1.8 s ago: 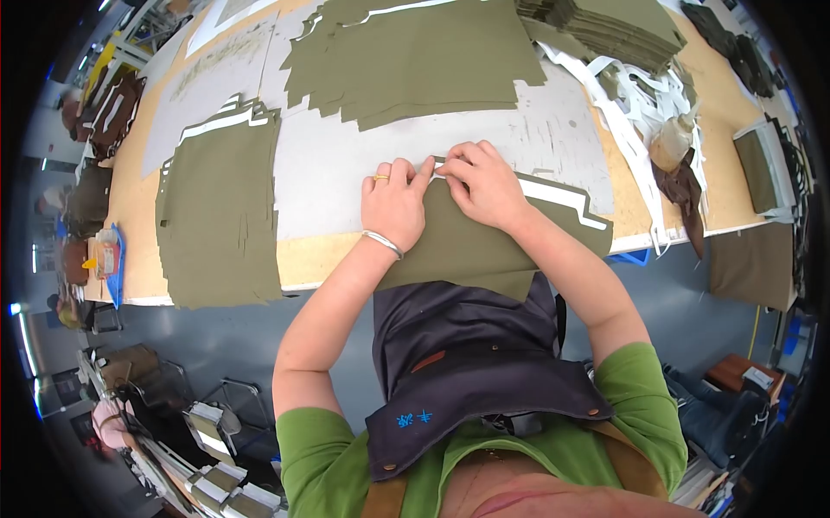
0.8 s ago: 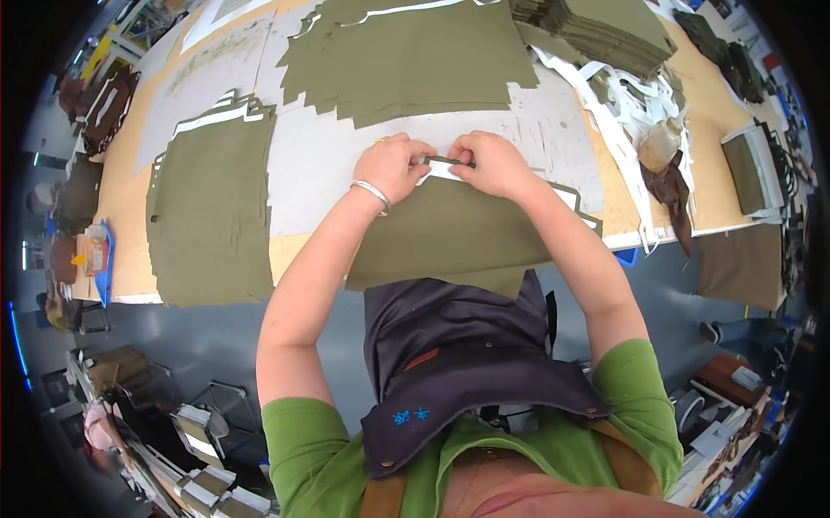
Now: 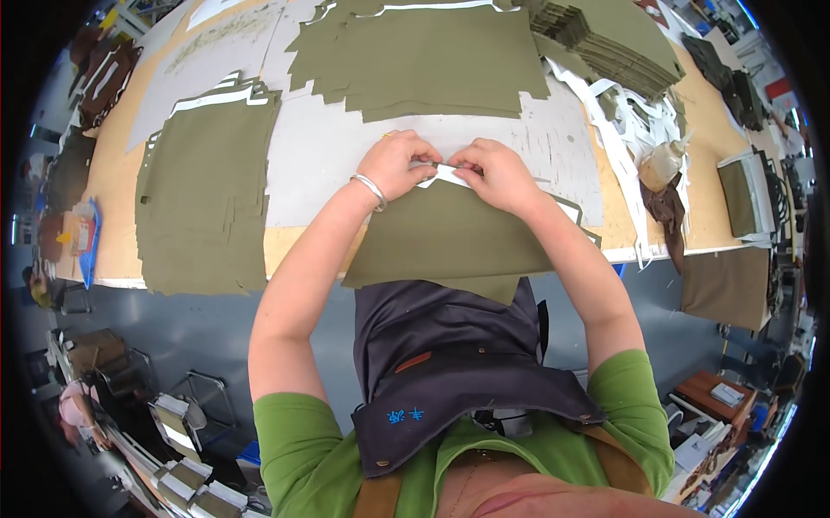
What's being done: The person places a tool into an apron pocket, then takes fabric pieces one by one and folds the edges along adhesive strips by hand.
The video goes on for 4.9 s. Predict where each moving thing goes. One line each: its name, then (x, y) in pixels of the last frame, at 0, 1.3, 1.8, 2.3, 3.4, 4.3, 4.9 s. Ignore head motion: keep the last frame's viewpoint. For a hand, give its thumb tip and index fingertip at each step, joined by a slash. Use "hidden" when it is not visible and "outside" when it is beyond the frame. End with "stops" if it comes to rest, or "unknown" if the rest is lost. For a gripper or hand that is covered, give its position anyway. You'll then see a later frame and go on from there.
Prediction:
left hand: (431, 172)/(435, 163) (407, 196)/(429, 168) (428, 202)/(446, 174) (495, 222)/(515, 201) (510, 225)/(539, 211) (525, 190)/(530, 180) (517, 217)/(529, 204)
right hand: (459, 174)/(456, 166) (459, 179)/(451, 168) (509, 192)/(501, 181) (537, 224)/(550, 205) (565, 223)/(553, 218) (538, 218)/(549, 198) (538, 220)/(547, 202)

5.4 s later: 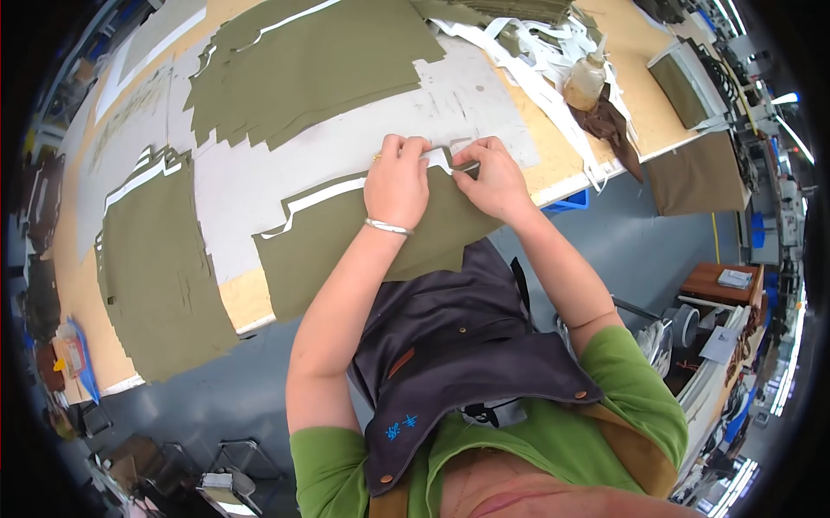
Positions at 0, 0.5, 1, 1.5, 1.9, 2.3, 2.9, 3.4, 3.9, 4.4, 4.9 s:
olive fabric piece with white strip: (381, 231) (380, 232) (381, 231) (381, 229) (383, 233) (385, 235) (378, 235) (311, 48) (308, 66) (316, 66) (316, 66)
olive fabric piece with white strip: (162, 272) (162, 272) (162, 272) (162, 272) (162, 272) (162, 272) (162, 272) (162, 272) (156, 278) (325, 219) (398, 219)
left hand: (426, 164)/(428, 154) (430, 187)/(435, 168) (428, 186)/(435, 166) (426, 189)/(434, 169) (422, 171)/(424, 157) (414, 163)/(424, 155) (297, 246)/(299, 231) (217, 97)/(210, 74) (189, 249)/(184, 247) (287, 253)/(269, 230) (318, 192)/(311, 182)
right hand: (458, 177)/(459, 163) (453, 194)/(448, 169) (451, 185)/(445, 156) (446, 181)/(442, 149) (449, 160)/(439, 145) (447, 161)/(441, 151) (474, 169)/(457, 153) (396, 16)/outside (305, 126)/(298, 95) (404, 171)/(381, 117) (361, 179)/(349, 168)

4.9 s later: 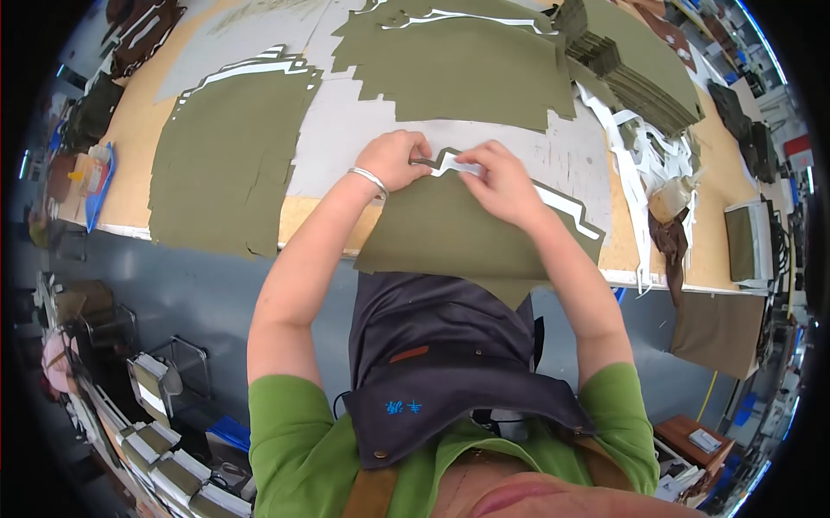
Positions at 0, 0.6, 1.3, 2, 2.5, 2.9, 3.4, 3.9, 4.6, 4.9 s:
left hand: (424, 170)/(422, 158) (412, 177)/(421, 170) (410, 193)/(433, 169) (421, 180)/(440, 159) (417, 179)/(443, 154) (423, 179)/(443, 155) (436, 158)/(447, 145) (428, 165)/(440, 159) (446, 180)/(464, 158) (417, 184)/(429, 164)
right hand: (470, 180)/(464, 165) (459, 174)/(450, 169) (462, 168)/(458, 161) (462, 174)/(457, 169) (463, 176)/(457, 168) (463, 176)/(457, 170) (465, 170)/(468, 156) (470, 169)/(466, 165) (542, 198)/(540, 189) (541, 200)/(541, 183)

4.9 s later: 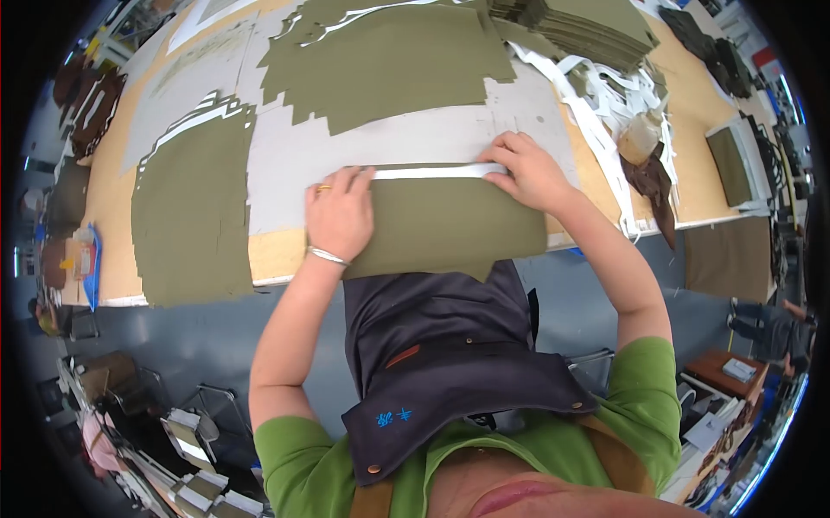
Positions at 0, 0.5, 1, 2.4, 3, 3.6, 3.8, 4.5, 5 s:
olive fabric piece with white strip: (428, 223) (419, 222) (419, 221) (412, 218) (411, 216) (417, 219) (418, 219) (419, 223) (408, 220)
left hand: (361, 194)/(368, 170) (464, 193)/(483, 181) (466, 177)/(478, 162) (463, 189)/(474, 174) (458, 191)/(472, 174) (455, 163)/(462, 157) (455, 165)/(463, 159) (417, 174)/(430, 163) (350, 192)/(362, 176)
right hand: (493, 174)/(488, 157) (508, 184)/(506, 178) (521, 186)/(515, 173) (490, 195)/(486, 165) (492, 185)/(483, 159) (486, 170)/(483, 155) (487, 172)/(483, 157) (491, 168)/(484, 163) (498, 183)/(491, 172)

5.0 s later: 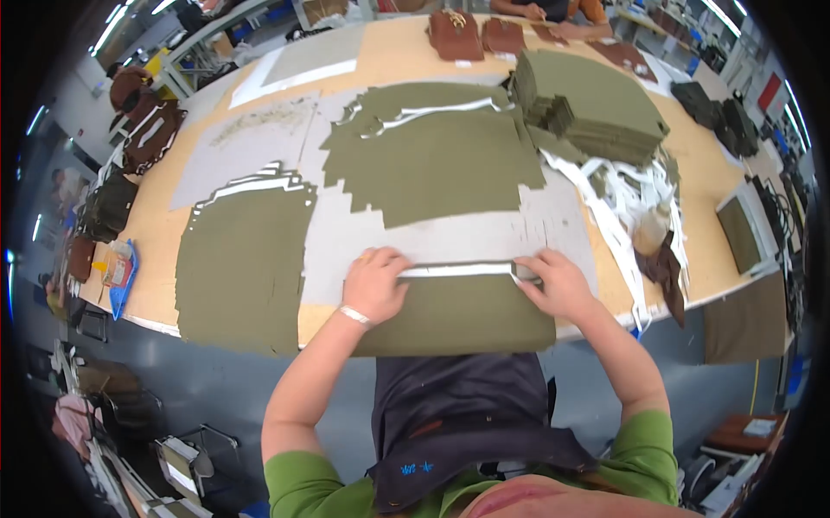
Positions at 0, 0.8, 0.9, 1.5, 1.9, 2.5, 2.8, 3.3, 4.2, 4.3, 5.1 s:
olive fabric piece with white strip: (451, 311) (431, 158) (426, 160) (435, 166) stops
olive fabric piece with white strip: (243, 265) (243, 265) (240, 272) (398, 293) (467, 324) (469, 325) (468, 325) (472, 322) stops
left hand: (400, 281)/(412, 269) (288, 253)/(282, 240) (279, 265)/(273, 259) (371, 305)/(362, 275) (413, 279)/(411, 261) (403, 273)/(418, 271) (410, 286)/(422, 274) (408, 290)/(425, 272) (408, 295)/(427, 272) (407, 295)/(427, 272) (410, 289)/(429, 267)
right hand: (526, 282)/(520, 272) (476, 213)/(469, 197) (454, 228)/(446, 215) (479, 273)/(471, 256) (489, 291)/(482, 278) (441, 278)/(435, 273) (446, 271)/(441, 263) (447, 266)/(445, 257) (455, 274)/(445, 269) stops

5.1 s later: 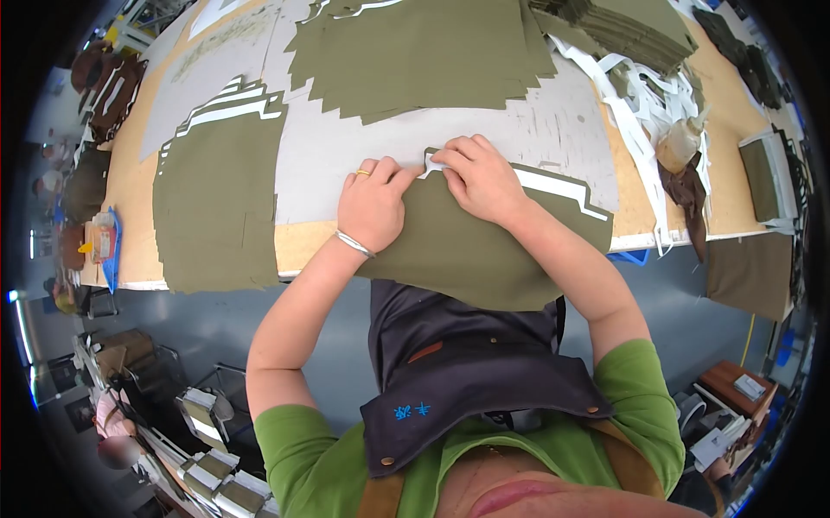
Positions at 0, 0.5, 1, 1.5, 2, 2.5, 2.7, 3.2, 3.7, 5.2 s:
olive fabric piece with white strip: (480, 233) (480, 232) (480, 233) (479, 233) (473, 231) (471, 234) (462, 224) (472, 226) (460, 224) (456, 223)
left hand: (396, 193)/(418, 166) (405, 186)/(427, 160) (401, 185)/(423, 154) (413, 175)/(429, 147) (423, 162)/(429, 145) (405, 167)/(421, 155) (400, 166)/(412, 143) (447, 180)/(457, 153) (489, 197)/(508, 177) (509, 194)/(522, 176)
right hand: (450, 172)/(440, 163) (450, 171)/(441, 163) (450, 172)/(442, 166) (451, 171)/(444, 160) (452, 165)/(452, 152) (458, 165)/(448, 160) (438, 158)/(431, 152) (541, 181)/(534, 171) (550, 192)/(555, 178) (540, 207)/(540, 186)

